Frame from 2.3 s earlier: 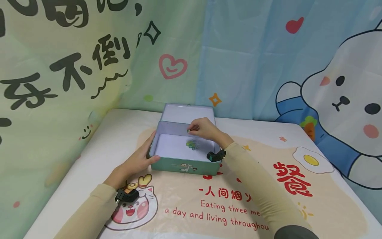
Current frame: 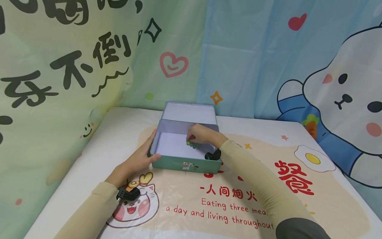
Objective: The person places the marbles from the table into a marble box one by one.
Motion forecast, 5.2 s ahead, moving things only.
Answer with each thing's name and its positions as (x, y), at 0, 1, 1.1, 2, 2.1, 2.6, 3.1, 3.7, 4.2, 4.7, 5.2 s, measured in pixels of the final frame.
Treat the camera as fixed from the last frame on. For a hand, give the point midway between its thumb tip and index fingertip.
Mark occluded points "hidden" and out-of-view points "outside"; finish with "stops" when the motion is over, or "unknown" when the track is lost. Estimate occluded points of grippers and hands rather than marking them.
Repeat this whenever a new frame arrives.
right hand: (193, 140) (188, 130) (189, 128) (226, 127) (229, 128) (232, 138) (235, 149) (234, 152) (234, 152) (234, 150) (234, 148)

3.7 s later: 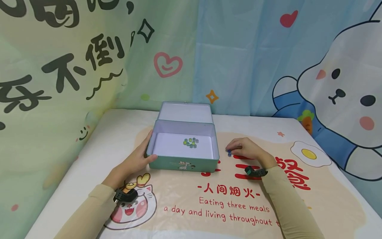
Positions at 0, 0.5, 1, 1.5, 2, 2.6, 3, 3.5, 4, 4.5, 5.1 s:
dark blue marble: (229, 151) (229, 151) (228, 150) (227, 147) (226, 144) (224, 142) (224, 139) (221, 137) (219, 137) (213, 135) (200, 132)
right hand: (231, 150) (230, 150) (230, 148) (230, 146) (229, 144) (228, 139) (228, 138) (227, 136) (224, 136) (218, 135) (204, 131)

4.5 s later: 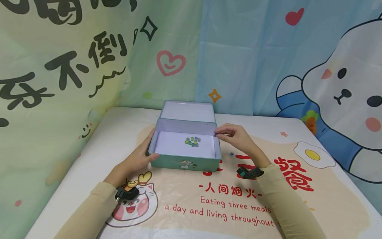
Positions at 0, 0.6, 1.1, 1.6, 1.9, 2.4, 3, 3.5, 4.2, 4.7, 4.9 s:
dark blue marble: (215, 135) (202, 131) (189, 126) (183, 126) (181, 129) (185, 133) (188, 138) (189, 140) stops
right hand: (220, 134) (206, 131) (194, 126) (189, 127) (187, 129) (190, 133) (193, 137) (194, 139) (190, 136) (194, 124) (200, 124)

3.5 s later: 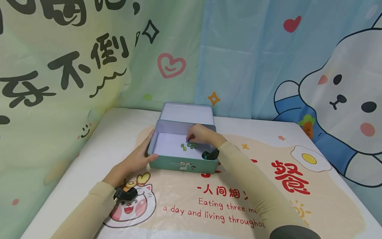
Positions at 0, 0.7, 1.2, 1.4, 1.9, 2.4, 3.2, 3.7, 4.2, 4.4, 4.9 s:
right hand: (193, 141) (189, 138) (193, 126) (200, 126) (221, 131) (231, 139) (232, 152) (231, 154) stops

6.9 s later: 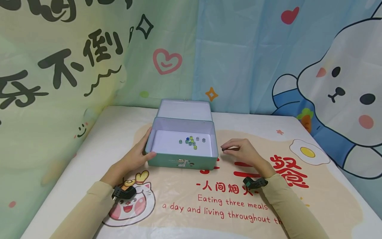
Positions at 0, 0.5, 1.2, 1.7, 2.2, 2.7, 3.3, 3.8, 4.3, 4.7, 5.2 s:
teal blue marble: (223, 149) (223, 146) (218, 138) (207, 132) (199, 126) (193, 122) (187, 123) (185, 130) (181, 133) (183, 135) (182, 139)
right hand: (226, 149) (226, 147) (221, 139) (211, 132) (203, 127) (198, 124) (191, 125) (190, 130) (187, 133) (188, 136) (188, 139)

